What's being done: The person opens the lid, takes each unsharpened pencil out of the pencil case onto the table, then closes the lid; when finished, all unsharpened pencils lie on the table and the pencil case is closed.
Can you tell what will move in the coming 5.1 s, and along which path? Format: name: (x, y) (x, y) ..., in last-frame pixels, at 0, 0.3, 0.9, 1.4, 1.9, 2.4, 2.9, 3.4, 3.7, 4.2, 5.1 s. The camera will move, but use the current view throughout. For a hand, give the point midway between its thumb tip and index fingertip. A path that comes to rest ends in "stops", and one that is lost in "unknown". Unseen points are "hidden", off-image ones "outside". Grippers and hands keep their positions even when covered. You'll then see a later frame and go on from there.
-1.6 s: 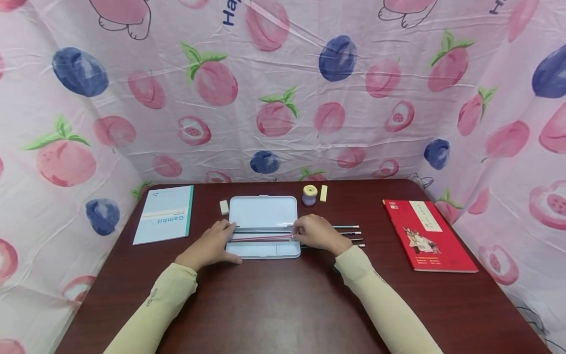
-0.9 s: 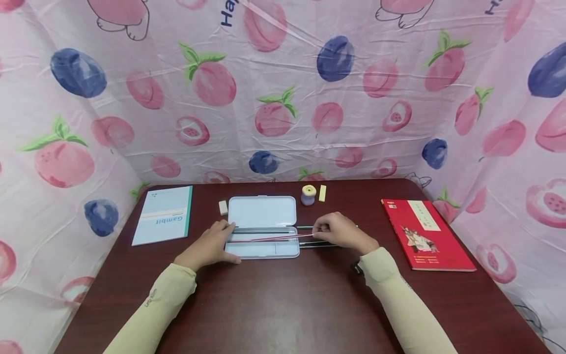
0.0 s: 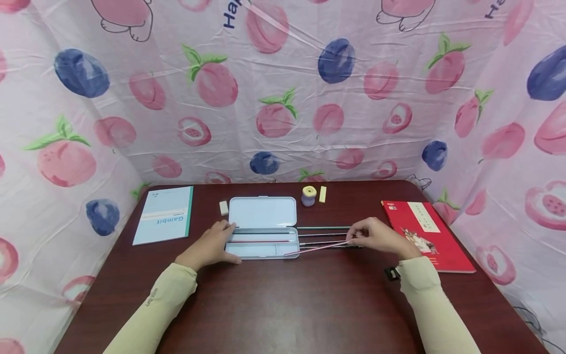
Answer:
pink unsharpened pencil: (318, 248) (326, 254) (331, 258) stops
right hand: (353, 243) (360, 246) (365, 255) (359, 251) (326, 233) (299, 234) (296, 237) (295, 237) (295, 238) stops

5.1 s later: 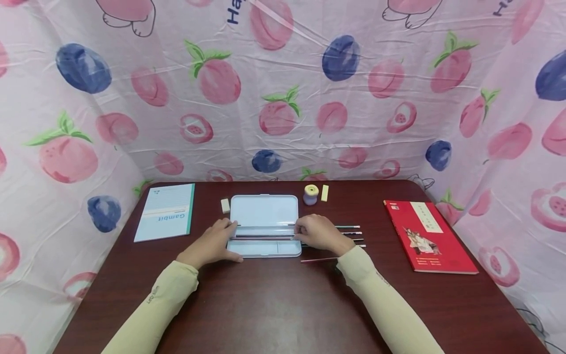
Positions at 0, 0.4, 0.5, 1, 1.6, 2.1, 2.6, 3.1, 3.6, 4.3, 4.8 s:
blue unsharpened pencil: (267, 236) (275, 239) (280, 241) (304, 251) (323, 264) (332, 267) stops
right hand: (301, 237) (312, 240) (316, 242) (340, 250) (358, 258) (365, 262) (348, 247) (306, 232) (294, 236) stops

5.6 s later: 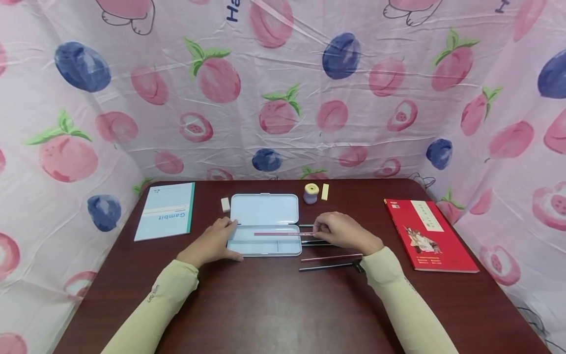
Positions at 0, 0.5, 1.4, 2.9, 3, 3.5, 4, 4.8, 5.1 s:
pink unsharpened pencil: (286, 234) (304, 242) (331, 275) (338, 274) stops
right hand: (321, 236) (340, 244) (364, 268) (322, 231) (315, 229) (300, 234) (297, 238) (295, 237) (301, 235)

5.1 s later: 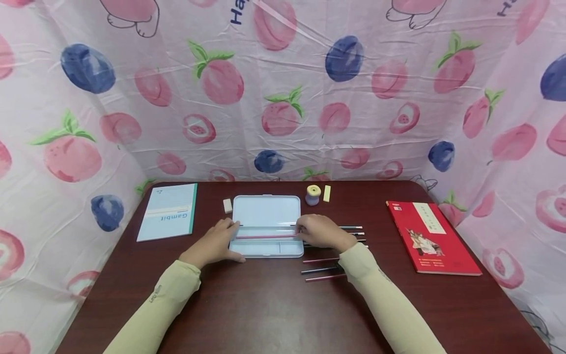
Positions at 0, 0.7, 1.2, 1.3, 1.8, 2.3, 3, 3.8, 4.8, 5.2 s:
pink unsharpened pencil: (270, 237) (314, 228) (340, 217) (337, 218) (330, 218) stops
light blue pencil case with hinged lid: (267, 226) (267, 226) (267, 226) (267, 226) (267, 226) (267, 226) (267, 226) (266, 226) (265, 239) (265, 240)
right hand: (303, 236) (349, 232) (372, 224) (369, 223) (356, 218) (353, 221) (321, 209) (301, 200) (297, 235) (293, 239)

